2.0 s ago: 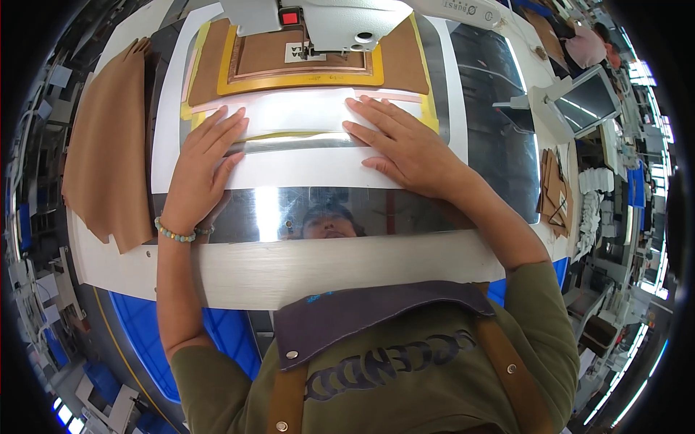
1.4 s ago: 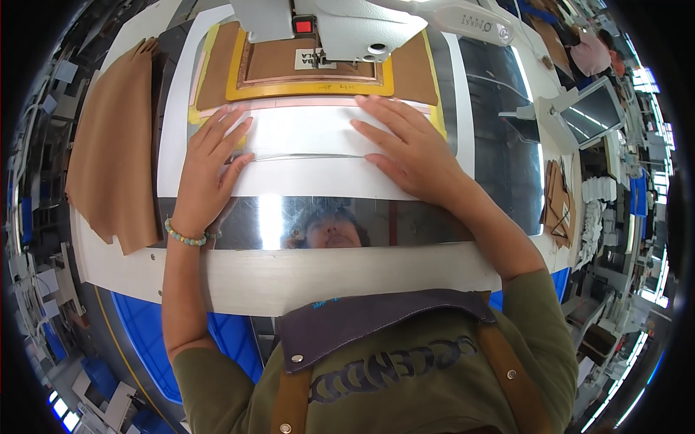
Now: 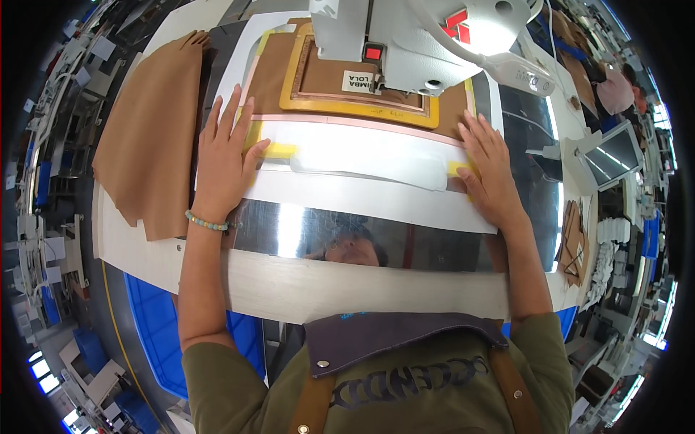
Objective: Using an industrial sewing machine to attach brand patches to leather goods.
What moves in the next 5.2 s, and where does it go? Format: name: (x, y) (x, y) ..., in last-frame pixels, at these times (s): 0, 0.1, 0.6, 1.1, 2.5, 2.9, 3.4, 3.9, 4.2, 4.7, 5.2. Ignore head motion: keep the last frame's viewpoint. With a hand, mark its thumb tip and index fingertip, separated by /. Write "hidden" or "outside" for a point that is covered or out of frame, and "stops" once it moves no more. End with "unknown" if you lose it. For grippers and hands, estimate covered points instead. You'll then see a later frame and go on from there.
right hand: (456, 167)/(459, 128) (460, 164)/(463, 125) (470, 164)/(469, 131) (457, 165)/(461, 127) (463, 142)/(461, 139) (455, 164)/(458, 139) (447, 166)/(458, 138) stops

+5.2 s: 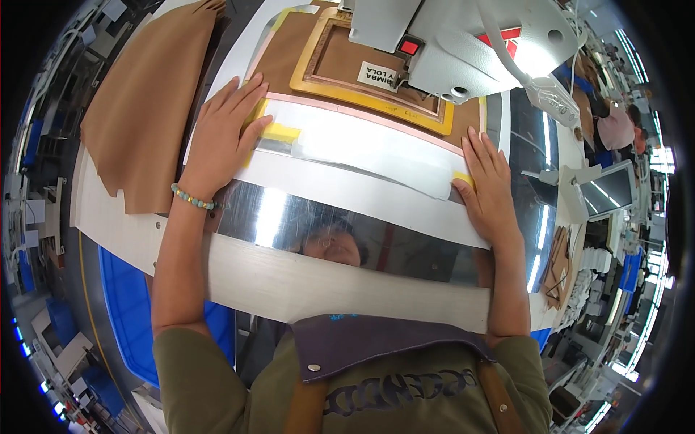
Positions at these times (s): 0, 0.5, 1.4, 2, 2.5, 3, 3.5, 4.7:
left hand: (259, 118)/(262, 86) (282, 63)/(287, 37) (290, 68)/(298, 41) (334, 62)/(338, 40) (316, 60)/(320, 38) (234, 132)/(241, 100) (204, 113)/(206, 92) (222, 117)/(226, 100)
right hand: (452, 180)/(465, 140) (458, 178)/(469, 141) (481, 165)/(489, 130) (475, 168)/(479, 140) (462, 116)/(461, 89) (558, 178)/(571, 168) (563, 196)/(573, 205) (590, 194)/(598, 204)

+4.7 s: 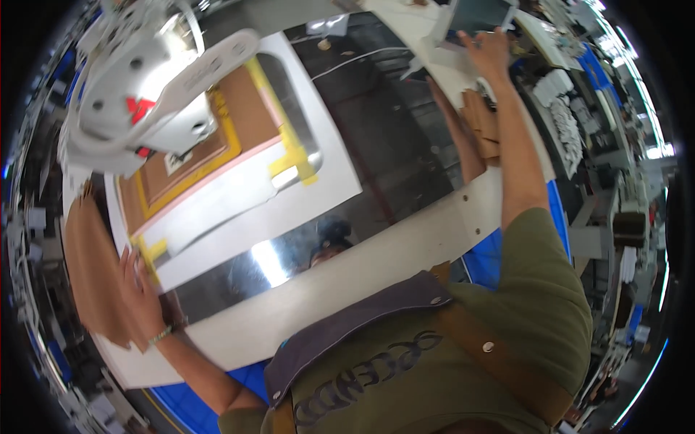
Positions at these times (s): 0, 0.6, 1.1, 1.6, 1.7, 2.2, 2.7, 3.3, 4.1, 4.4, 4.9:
left hand: (139, 265)/(134, 252) (141, 271)/(135, 257) (166, 215)/(163, 189) (211, 196)/(207, 166) (210, 200)/(207, 169) (188, 227)/(183, 206) (169, 252)/(163, 231) (167, 258)/(167, 238) (169, 261)/(167, 242) (178, 237)/(174, 213) (185, 221)/(176, 191)

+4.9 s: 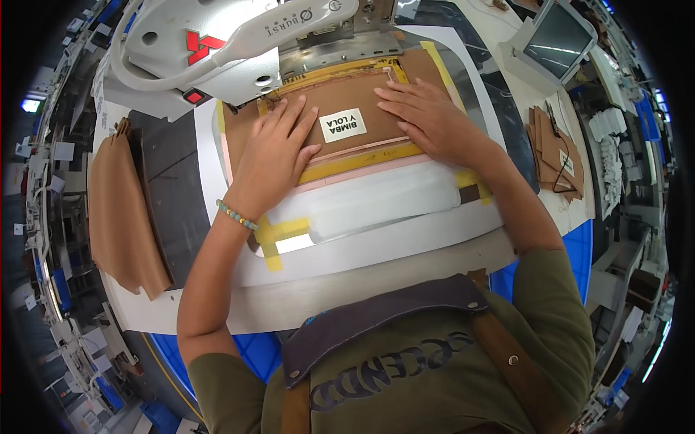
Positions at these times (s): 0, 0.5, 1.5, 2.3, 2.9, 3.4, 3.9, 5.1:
left hand: (315, 146)/(314, 110) (313, 150)/(316, 111) (303, 157)/(307, 117) (324, 153)/(324, 115) (343, 143)/(337, 108) (360, 132)/(359, 101) (316, 142)/(313, 116) (234, 172)/(223, 142)
right hand: (401, 125)/(382, 104) (401, 126)/(383, 106) (404, 122)/(385, 94) (399, 122)/(386, 99) (393, 127)/(379, 103) (388, 129)/(374, 102) (447, 139)/(430, 112) (430, 144)/(410, 106)

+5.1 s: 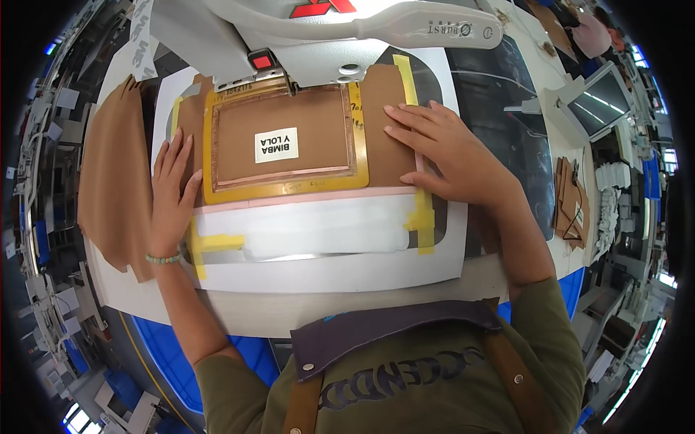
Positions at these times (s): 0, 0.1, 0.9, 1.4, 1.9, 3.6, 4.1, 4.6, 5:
brown fabric panel with pocket and brand label: (279, 140) (279, 140) (273, 145) (280, 149) (288, 148) (325, 205) (405, 222) (433, 241) (438, 247)
red-handled thread snips: hidden hidden hidden hidden hidden hidden hidden (421, 125) (399, 141)
left hand: (194, 173)/(187, 140) (195, 177)/(189, 141) (187, 191)/(186, 192) (187, 194)/(188, 188) (198, 237)/(197, 236) (330, 222)/(338, 165) (421, 217)/(425, 170) (448, 224)/(450, 176) (450, 228)/(448, 178)
right hand: (407, 178)/(392, 129) (411, 182)/(391, 135) (405, 176)/(390, 174) (409, 190)/(390, 190) (424, 172)/(408, 169) (644, 181)/(648, 181) (589, 34)/(579, 18) (402, 111)/(399, 104) (386, 112)/(389, 114)

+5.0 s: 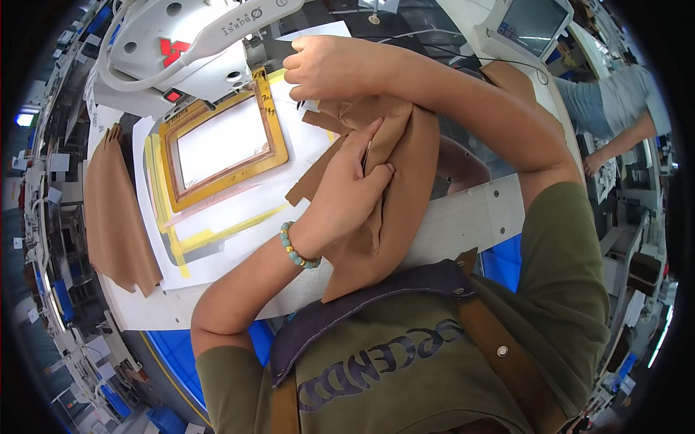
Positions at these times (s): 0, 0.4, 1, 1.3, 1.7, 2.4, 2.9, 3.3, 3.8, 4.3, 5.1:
brown fabric panel with pocket and brand label: (391, 195) (392, 195) (513, 212) (523, 241) (509, 252) (554, 171) (444, 156) (456, 157) stops
red-handled thread snips: (301, 103) (302, 105) (420, 70) (466, 64) (492, 89) stops
white plastic strip: (280, 217) (280, 217) (280, 217) (280, 217) (280, 217) (280, 217) (280, 217) (280, 217) (280, 217) (283, 153) (286, 151)
left hand: (389, 170)/(381, 127) (387, 167)/(380, 120) (418, 246)/(488, 169) (409, 262)/(477, 215) (399, 266)/(450, 218) (461, 185)/(526, 149) (407, 227)/(443, 205) (395, 202)/(421, 174) (412, 148)/(424, 116) (269, 151)/(268, 125) (260, 185)/(250, 145)
right hand: (311, 89)/(314, 89) (320, 89)/(317, 88) (428, 51)/(431, 41) (458, 73)/(462, 60) (512, 41)/(525, 41) (503, 21)/(522, 22) (517, 31)/(534, 33) (510, 26)/(533, 24) (534, 50)/(549, 46) (530, 41)/(547, 35) (335, 158)/(321, 112)

